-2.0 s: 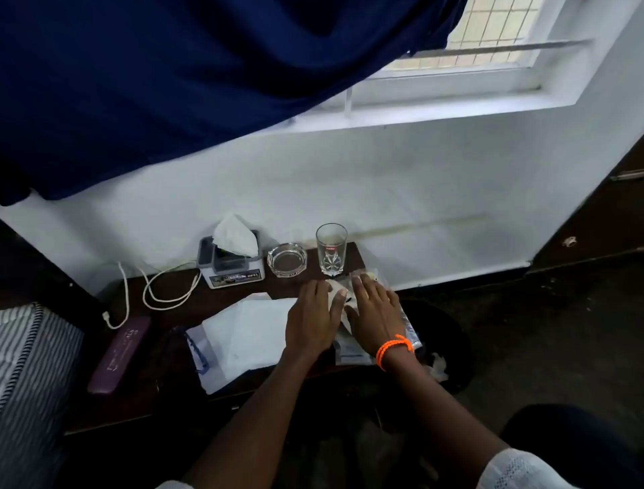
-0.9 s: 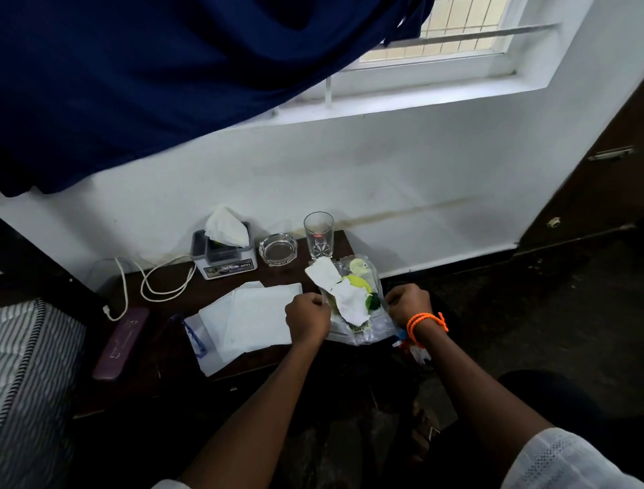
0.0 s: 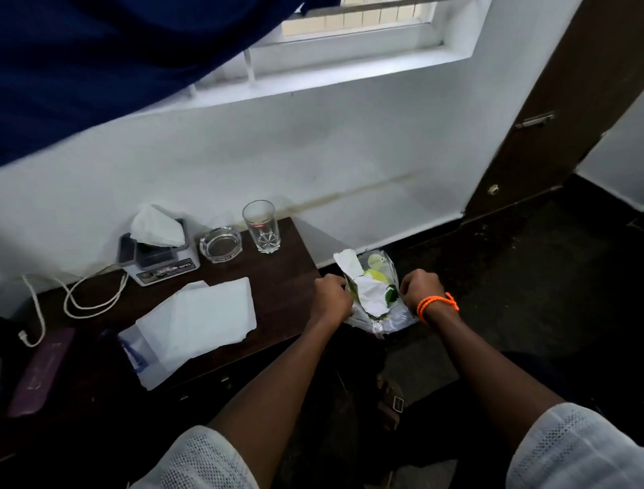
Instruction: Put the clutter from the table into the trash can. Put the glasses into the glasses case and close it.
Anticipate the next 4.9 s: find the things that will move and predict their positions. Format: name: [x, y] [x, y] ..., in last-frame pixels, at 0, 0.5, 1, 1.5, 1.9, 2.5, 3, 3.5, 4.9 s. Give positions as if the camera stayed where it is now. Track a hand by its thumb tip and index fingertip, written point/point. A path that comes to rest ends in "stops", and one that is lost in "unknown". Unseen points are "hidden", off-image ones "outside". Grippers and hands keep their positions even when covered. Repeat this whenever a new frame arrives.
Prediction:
clear plastic wrapper with tissue and fruit scraps: [374, 292] [371, 318] [371, 318] hidden hidden hidden hidden hidden hidden
purple glasses case: [41, 372] [41, 372] [41, 372] [41, 372] [41, 372] [47, 359] [26, 355] outside outside
left hand: [340, 295]/[346, 303] [363, 299]/[360, 297] [328, 284]/[329, 269] [210, 301]/[204, 277] [82, 351]/[90, 334] [59, 385]/[22, 366] [22, 375]/outside outside outside
right hand: [410, 296]/[400, 295] [405, 296]/[396, 294] [369, 286]/[361, 283] [253, 290]/[246, 296] [114, 326]/[118, 330] [53, 365]/[31, 366] [33, 351]/[18, 351] outside outside

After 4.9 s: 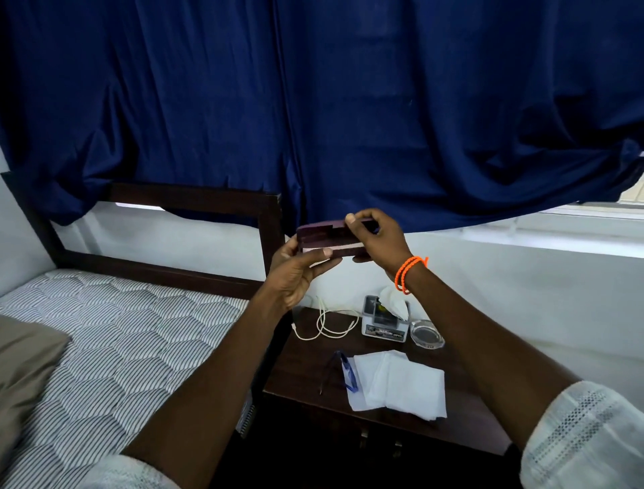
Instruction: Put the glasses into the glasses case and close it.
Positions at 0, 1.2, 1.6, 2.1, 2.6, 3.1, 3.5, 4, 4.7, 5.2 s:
purple glasses case: [334, 239] [311, 309] [308, 319] [309, 317] [301, 306] [327, 295] [330, 292] [328, 282] [328, 271] [331, 266]
blue-framed glasses: [346, 372] [346, 372] [346, 372] [334, 376] [336, 349] [321, 296] [324, 289] [320, 284] [325, 276] [328, 271]
left hand: [332, 257]/[326, 236] [277, 296]/[297, 304] [274, 307]/[297, 311] [274, 304]/[298, 308] [268, 290]/[290, 299] [299, 269]/[326, 285] [301, 264]/[326, 280] [295, 258]/[323, 271] [299, 246]/[321, 259] [301, 241]/[325, 257]
right hand: [349, 216]/[353, 223] [363, 348]/[348, 342] [345, 361]/[319, 357] [347, 368]/[330, 364] [349, 353]/[334, 334] [334, 306]/[330, 287] [338, 294]/[333, 285] [333, 283]/[325, 271] [339, 269]/[330, 266] [341, 265]/[334, 261]

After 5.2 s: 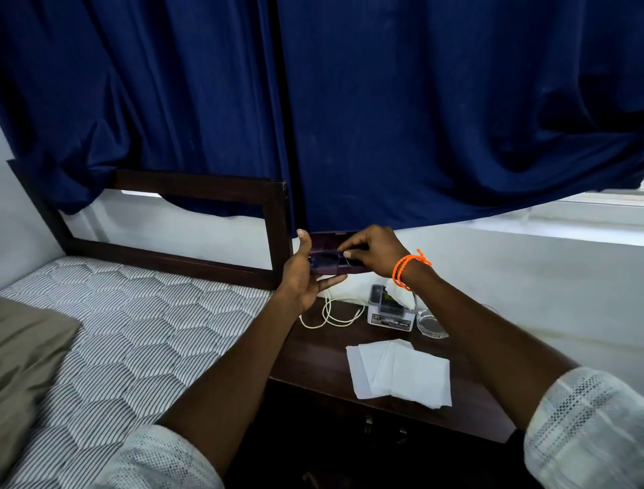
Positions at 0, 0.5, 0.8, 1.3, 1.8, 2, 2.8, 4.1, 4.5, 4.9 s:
purple glasses case: [337, 255] [337, 246] [335, 241] [339, 245] [340, 252] [340, 252] [334, 259] [303, 348] stops
blue-framed glasses: [334, 260] [337, 253] [336, 247] hidden hidden hidden hidden hidden hidden hidden
white charging cable: [333, 314] [333, 314] [333, 314] [333, 314] [333, 314] [333, 314] [333, 314] [333, 314] [333, 314] [321, 303]
left hand: [307, 229]/[331, 245] [298, 223]/[321, 237] [290, 217]/[318, 232] [327, 229]/[323, 235] [328, 241]/[319, 239] [328, 243]/[322, 241] [329, 253]/[329, 257] [298, 349]/[292, 346] [297, 340]/[293, 344] [287, 324]/[286, 332]
right hand: [347, 254]/[340, 250] [368, 221]/[368, 220] [365, 220]/[355, 226] [354, 233]/[357, 232] [353, 241]/[356, 241] [352, 244]/[356, 242] [352, 244]/[365, 249] [300, 345]/[312, 342] [312, 325]/[318, 329] [317, 300]/[316, 297]

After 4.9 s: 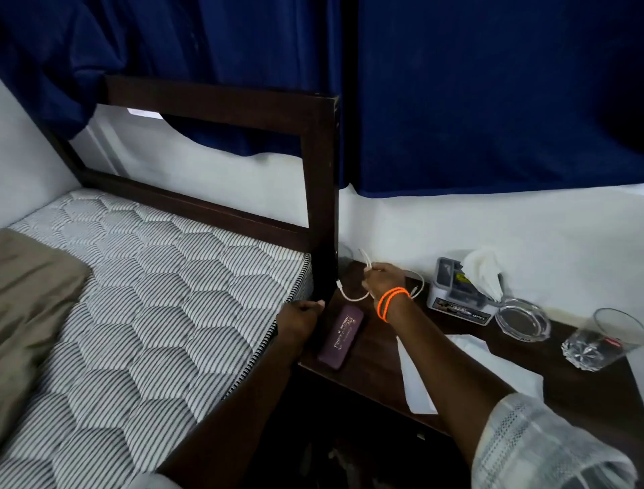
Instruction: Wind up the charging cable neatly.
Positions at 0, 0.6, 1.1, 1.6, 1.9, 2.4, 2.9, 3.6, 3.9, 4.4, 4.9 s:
white charging cable: [370, 279] [411, 191] [483, 87] [546, 14] outside outside outside outside outside outside outside
left hand: [324, 301]/[322, 311] [363, 214]/[359, 219] [501, 75]/[494, 89] outside/[563, 37] outside/[558, 24] [491, 52]/[523, 69] [575, 10]/[553, 32] [560, 24]/[563, 32] [560, 33]/[546, 46] [478, 104]/[553, 63] [519, 129]/[521, 129]
right hand: [364, 274]/[363, 270] [451, 151]/[442, 157] outside/[592, 6] [626, 19]/[630, 1] outside outside outside outside outside outside outside

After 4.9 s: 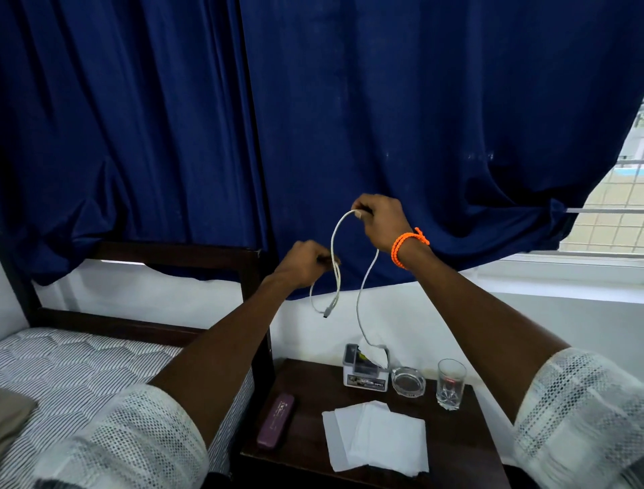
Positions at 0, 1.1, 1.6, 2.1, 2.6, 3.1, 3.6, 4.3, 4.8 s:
white charging cable: [342, 219] [353, 208] [351, 205] [347, 203] [348, 209] [351, 224] [357, 256] [364, 272] [375, 280]
left hand: [332, 266]/[335, 266] [342, 217]/[344, 216] [343, 222]/[341, 220] [337, 220]/[335, 220] [336, 214]/[333, 211] [337, 215]/[334, 211] [336, 222]/[338, 225] [342, 229]/[341, 230] [333, 237]/[335, 242]
right hand: [362, 212]/[357, 214] [368, 213]/[363, 209] [366, 206]/[362, 215] [365, 207]/[361, 212] [360, 215]/[358, 218] [355, 219]/[351, 217] [359, 230]/[353, 219] [369, 220]/[361, 221] [366, 221]/[364, 219]

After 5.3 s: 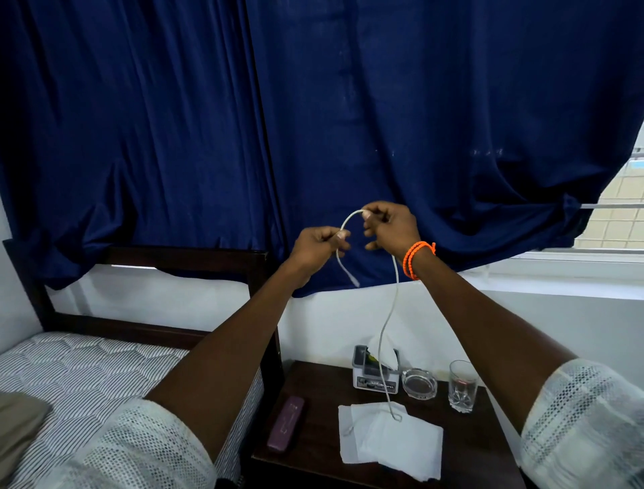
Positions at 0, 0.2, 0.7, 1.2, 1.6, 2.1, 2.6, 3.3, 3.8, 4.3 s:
white charging cable: [396, 286] [395, 286] [401, 288] [355, 284] [363, 283] [384, 264] [384, 255] [344, 226] [334, 247] [347, 241]
left hand: [342, 234]/[349, 236] [345, 237]/[355, 246] [348, 236]/[363, 227] [330, 214]/[324, 201] [319, 229]/[312, 205] [325, 261]/[320, 253] [354, 268]/[362, 255] [342, 213]/[340, 201] [309, 248]/[309, 253] [343, 244]/[351, 259]
right hand: [367, 215]/[362, 213] [373, 211]/[369, 211] [375, 222]/[369, 226] [342, 249]/[339, 255] [344, 261]/[340, 262] [355, 229]/[351, 226] [357, 209]/[353, 206] [341, 235]/[350, 250] [350, 242]/[353, 239] [355, 217]/[353, 211]

